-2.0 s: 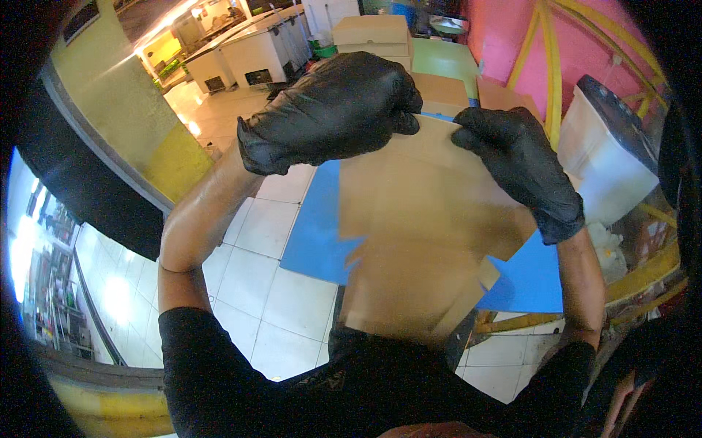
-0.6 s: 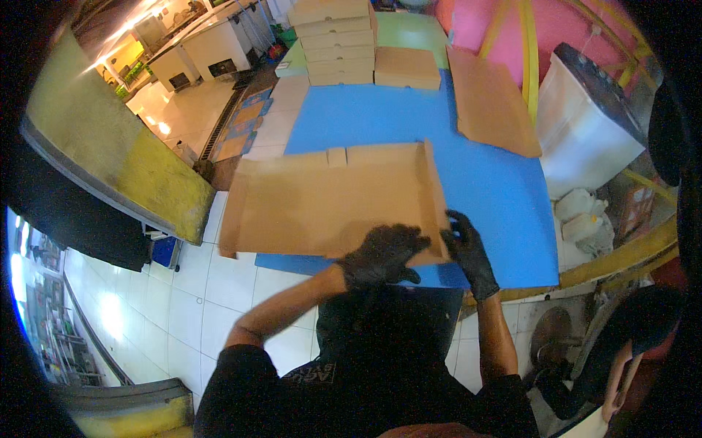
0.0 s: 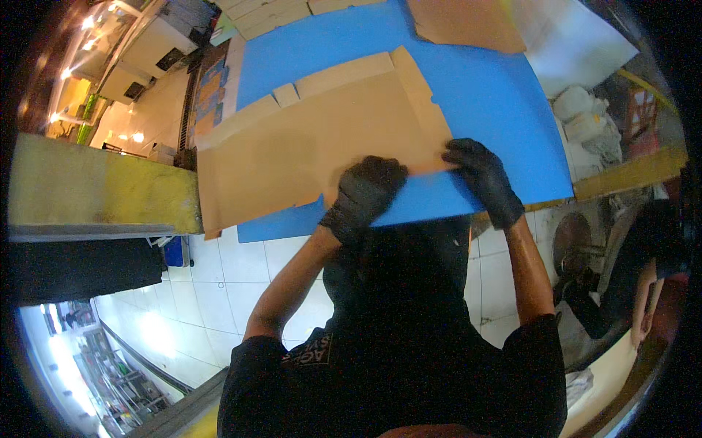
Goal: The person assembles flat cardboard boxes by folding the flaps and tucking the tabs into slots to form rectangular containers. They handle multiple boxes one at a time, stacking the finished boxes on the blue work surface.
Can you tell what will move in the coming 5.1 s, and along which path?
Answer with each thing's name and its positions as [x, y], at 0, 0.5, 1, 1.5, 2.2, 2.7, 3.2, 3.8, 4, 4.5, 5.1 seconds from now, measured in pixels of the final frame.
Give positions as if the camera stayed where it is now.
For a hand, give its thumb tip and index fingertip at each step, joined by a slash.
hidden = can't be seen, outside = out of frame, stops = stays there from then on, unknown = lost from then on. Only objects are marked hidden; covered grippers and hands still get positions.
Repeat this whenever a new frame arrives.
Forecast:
brown cardboard box blank: [313, 142] [313, 141] [325, 135] [325, 132] [323, 132] [313, 146] [311, 147] [345, 148] [346, 131] [315, 146] [313, 133]
left hand: [401, 189]/[400, 172] [408, 166]/[410, 155] [448, 137]/[430, 144] [444, 126]/[439, 124] [438, 131]/[441, 127] [438, 131]/[441, 133] [431, 138]/[431, 135] [442, 239]/[437, 238] [394, 240]/[394, 229] [409, 237]/[405, 232] [346, 217]/[341, 219]
right hand: [459, 169]/[450, 157] [454, 169]/[444, 138] [443, 144]/[451, 139] [453, 143]/[462, 136] [453, 138]/[458, 133] [449, 143]/[452, 134] [453, 143]/[461, 133] [463, 137]/[478, 109] [465, 150]/[473, 120] [413, 193]/[413, 183] [369, 219]/[371, 192]

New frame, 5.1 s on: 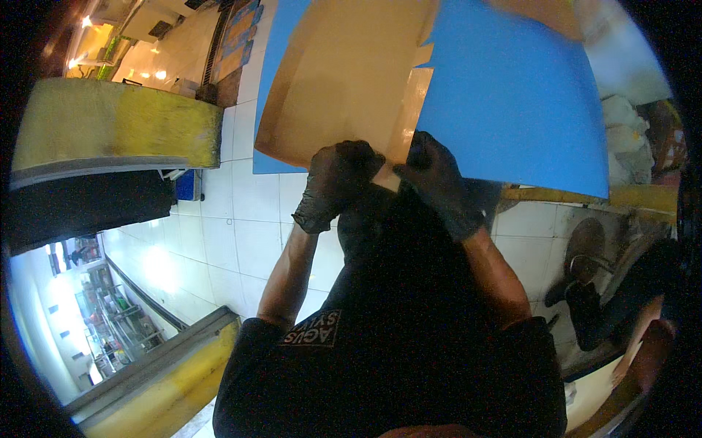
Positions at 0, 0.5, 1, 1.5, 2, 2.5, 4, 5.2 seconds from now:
brown cardboard box blank: [351, 66] [357, 60] [370, 57] [373, 57] [367, 64] [368, 65] [354, 77] [355, 76]
left hand: [374, 159]/[367, 161] [376, 154]/[370, 156] [384, 147]/[376, 152] [387, 153]/[384, 152] [393, 159]/[388, 158] [395, 159]/[391, 151] [288, 190]/[292, 163] [474, 117]/[472, 110]
right hand: [398, 166]/[404, 138] [399, 168]/[407, 144] [404, 161]/[412, 144] [406, 158]/[417, 139] [411, 159]/[418, 137] [408, 159]/[418, 135] [395, 122]/[390, 114] [488, 130]/[514, 105]

